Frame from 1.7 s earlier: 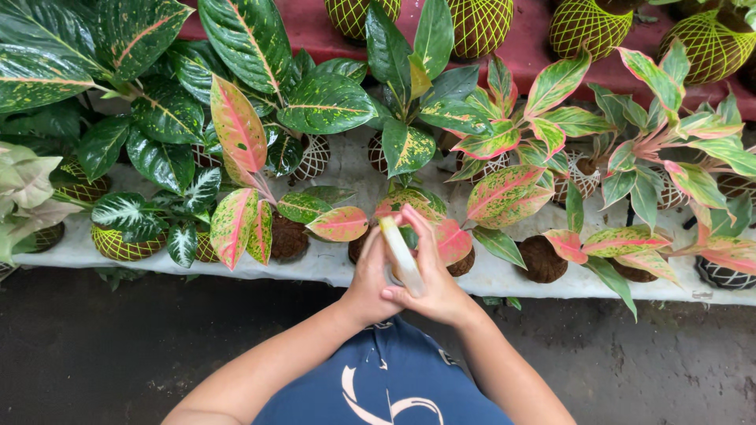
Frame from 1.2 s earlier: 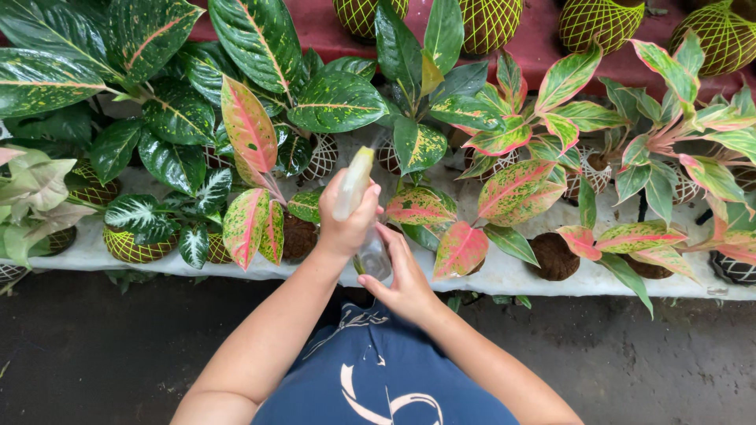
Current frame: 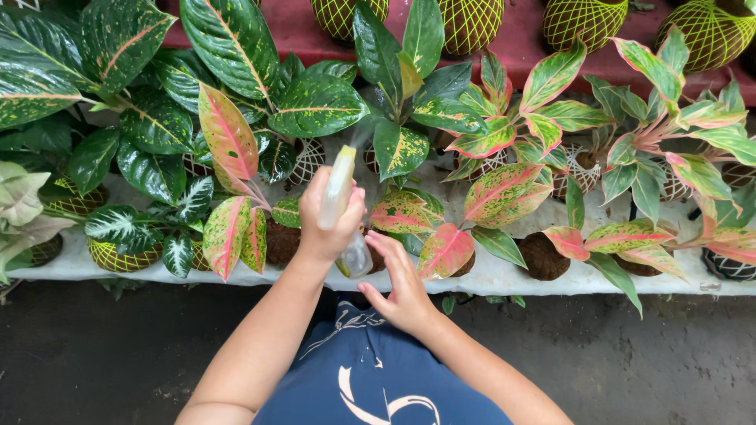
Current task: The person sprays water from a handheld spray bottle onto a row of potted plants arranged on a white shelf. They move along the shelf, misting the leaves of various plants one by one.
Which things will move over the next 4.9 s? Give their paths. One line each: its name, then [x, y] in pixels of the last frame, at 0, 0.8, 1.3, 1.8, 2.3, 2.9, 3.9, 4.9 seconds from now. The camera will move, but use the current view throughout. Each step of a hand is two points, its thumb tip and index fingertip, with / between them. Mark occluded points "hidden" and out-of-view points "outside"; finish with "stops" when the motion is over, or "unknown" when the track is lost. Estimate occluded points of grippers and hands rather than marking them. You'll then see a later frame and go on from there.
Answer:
clear spray bottle with white head and yellow nozzle: [344, 215] [364, 228] [350, 257] [331, 233] [352, 236] [385, 254] [533, 265] [533, 265]
left hand: [362, 191]/[352, 182] [387, 212]/[378, 202] [369, 244]/[359, 234] [347, 212]/[335, 203] [370, 223]/[363, 205] [408, 245]/[401, 233] [506, 326]/[502, 249] [512, 322]/[507, 261]
right hand: [362, 286]/[368, 239] [381, 277]/[390, 233] [376, 281]/[377, 242] [380, 282]/[378, 247] [385, 280]/[383, 249] [405, 276]/[406, 251] [517, 250]/[527, 233] [518, 250]/[523, 236]

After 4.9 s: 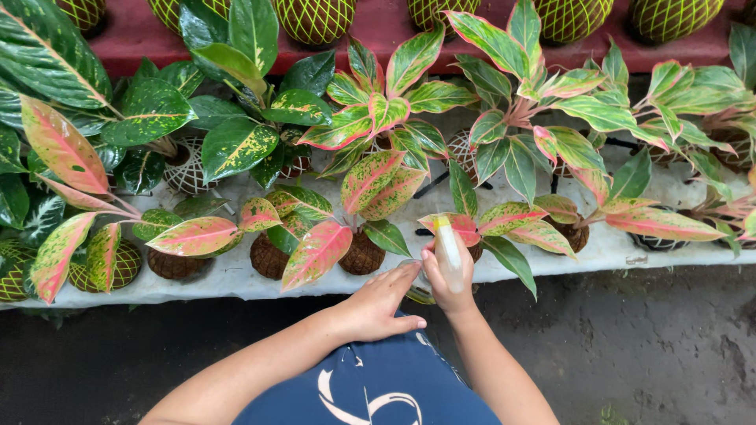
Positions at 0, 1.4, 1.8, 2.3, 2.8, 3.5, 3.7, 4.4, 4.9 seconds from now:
clear spray bottle with white head and yellow nozzle: [439, 264] [434, 251] [443, 266] [442, 252] [403, 297] [377, 326] [378, 317] [335, 330] [369, 328]
left hand: [420, 325]/[416, 263] [413, 310]/[408, 256] [419, 326]/[423, 277] [419, 311]/[421, 267] [400, 339]/[401, 316] [367, 360]/[376, 353] [366, 364]/[374, 344] [345, 372]/[343, 347] [357, 381]/[358, 361]
right hand: [423, 251]/[429, 236] [415, 239]/[421, 218] [429, 251]/[436, 232] [423, 242]/[429, 222] [389, 294]/[390, 278] [362, 329]/[361, 311] [364, 315]/[364, 302] [325, 335]/[319, 319] [353, 317]/[356, 300]

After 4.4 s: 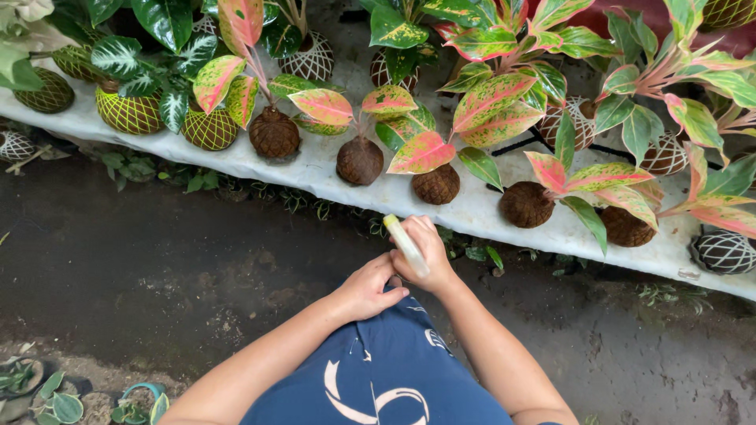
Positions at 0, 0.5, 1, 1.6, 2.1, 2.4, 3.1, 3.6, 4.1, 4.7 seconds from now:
clear spray bottle with white head and yellow nozzle: [408, 253] [436, 263] [479, 271] [489, 275] [489, 267] [499, 269] [531, 282] [538, 281] [556, 293] [546, 310]
left hand: [405, 295]/[405, 274] [414, 306]/[418, 289] [456, 307]/[461, 280] [476, 307]/[471, 286] [488, 298]/[481, 264] [492, 304]/[484, 278] [506, 322]/[507, 275] [502, 321]/[503, 283] [507, 325]/[511, 289] [503, 326]/[507, 291]
right hand: [396, 255]/[396, 238] [422, 250]/[430, 235] [466, 262]/[477, 246] [475, 267]/[482, 257] [477, 270]/[479, 253] [486, 268]/[489, 254] [519, 273]/[527, 263] [525, 270]/[537, 257] [546, 283]/[559, 271] [533, 302]/[544, 293]

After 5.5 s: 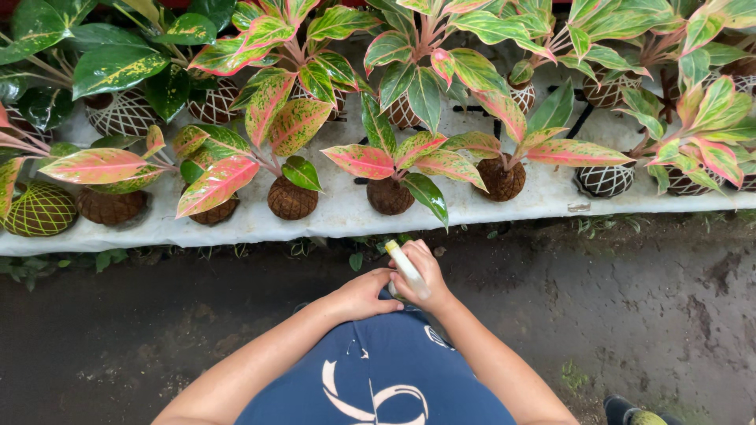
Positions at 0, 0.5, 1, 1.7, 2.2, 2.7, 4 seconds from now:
clear spray bottle with white head and yellow nozzle: [406, 274] [429, 264] [447, 273] [442, 227] [431, 224] [418, 225] [354, 142]
left hand: [400, 307]/[401, 276] [400, 307]/[402, 272] [402, 308]/[405, 274] [398, 286]/[395, 243] [397, 270]/[393, 227] [397, 264]/[393, 214] [377, 112]/[371, 103]
right hand: [394, 274]/[396, 260] [417, 262]/[421, 247] [438, 271]/[443, 260] [431, 223]/[443, 203] [418, 220]/[425, 202] [404, 220]/[410, 206] [371, 195]/[377, 161]

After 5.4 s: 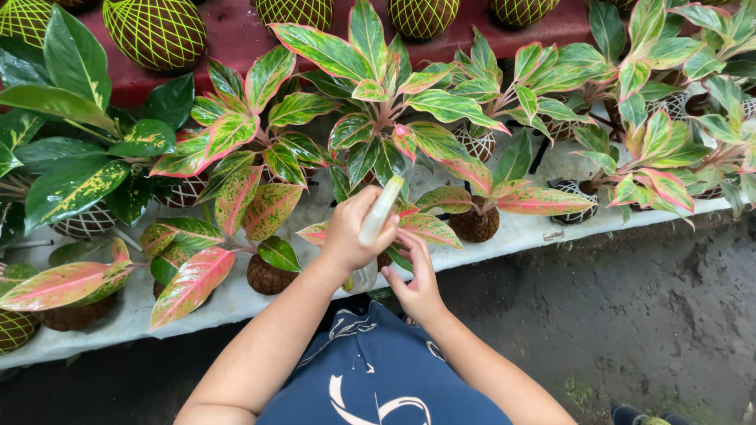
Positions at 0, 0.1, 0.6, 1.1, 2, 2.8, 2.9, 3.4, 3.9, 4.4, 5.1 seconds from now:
clear spray bottle with white head and yellow nozzle: [370, 234] [369, 240] [357, 259] [338, 232] [367, 264] [340, 252] [335, 252] [363, 271] [443, 279] [505, 295] [504, 289]
left hand: [397, 218]/[385, 208] [394, 226]/[383, 217] [375, 241]/[366, 232] [348, 212]/[342, 201] [385, 249]/[378, 233] [349, 234]/[343, 226] [343, 233]/[337, 225] [370, 251]/[363, 240] [475, 299]/[437, 249] [502, 321]/[480, 263] [496, 316]/[479, 276]
right hand: [383, 270]/[395, 232] [386, 272]/[396, 235] [388, 276]/[391, 243] [386, 276]/[387, 243] [389, 272]/[390, 241] [386, 275]/[384, 246] [389, 276]/[387, 247] [409, 287]/[407, 257] [435, 305]/[445, 251] [492, 280]/[494, 270] [492, 279]/[496, 272]

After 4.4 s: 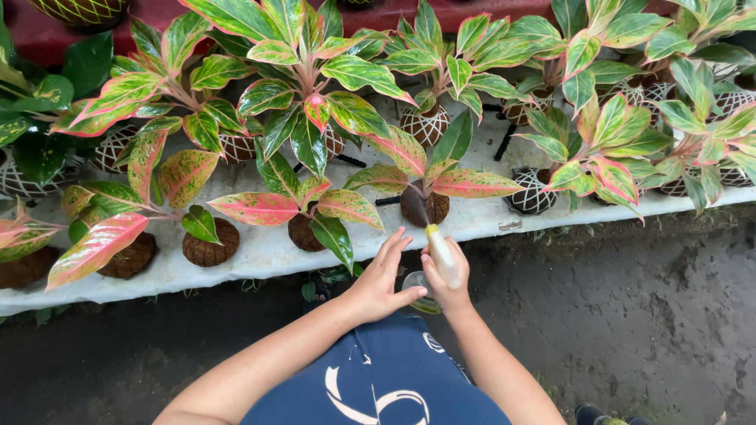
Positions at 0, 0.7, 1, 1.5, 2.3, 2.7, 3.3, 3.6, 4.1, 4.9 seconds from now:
clear spray bottle with white head and yellow nozzle: [433, 270] [436, 266] [444, 267] [455, 267] [479, 262] [469, 255] [428, 265] [446, 257] [436, 268] [456, 231]
left hand: [423, 295]/[408, 236] [419, 290]/[409, 250] [421, 293]/[415, 253] [422, 297]/[417, 258] [420, 299]/[417, 263] [420, 301]/[417, 265] [416, 307]/[412, 285] [418, 306]/[414, 283] [421, 307]/[417, 284] [416, 292]/[410, 257]
right hand: [423, 255]/[426, 245] [425, 255]/[429, 248] [433, 257]/[441, 248] [443, 253]/[450, 242] [467, 243]/[475, 237] [457, 242]/[463, 235] [415, 265]/[416, 251] [435, 253]/[441, 241] [427, 268]/[429, 257] [445, 220]/[453, 208]

